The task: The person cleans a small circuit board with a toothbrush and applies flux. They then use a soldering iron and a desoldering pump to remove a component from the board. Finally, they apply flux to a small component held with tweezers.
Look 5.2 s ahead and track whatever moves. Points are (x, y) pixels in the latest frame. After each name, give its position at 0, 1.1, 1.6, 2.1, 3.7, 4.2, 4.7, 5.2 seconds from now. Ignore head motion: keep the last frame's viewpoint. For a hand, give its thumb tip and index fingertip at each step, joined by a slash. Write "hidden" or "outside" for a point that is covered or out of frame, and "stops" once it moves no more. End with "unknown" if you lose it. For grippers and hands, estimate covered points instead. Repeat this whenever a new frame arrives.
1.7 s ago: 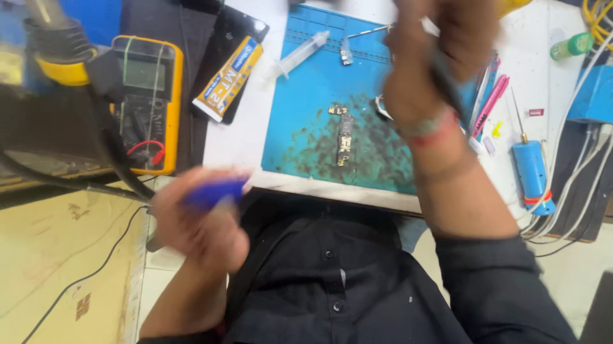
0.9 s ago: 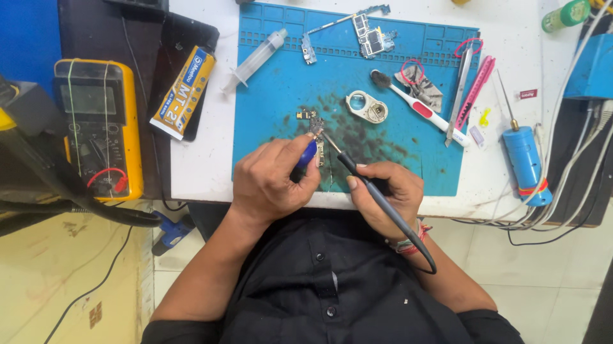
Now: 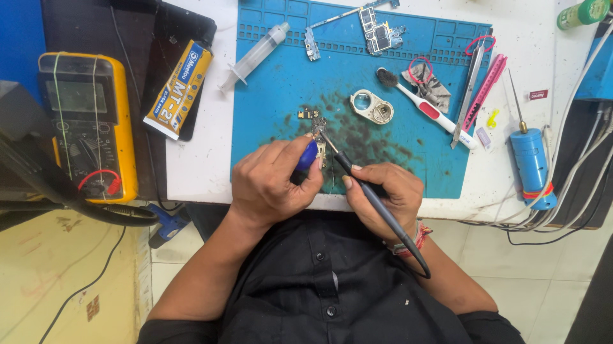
dark blue desoldering wick spool: (307, 156) (297, 147) (299, 147) (299, 147) hidden (300, 147) stops
left hand: (315, 157)/(309, 136) (321, 165)/(312, 157) stops

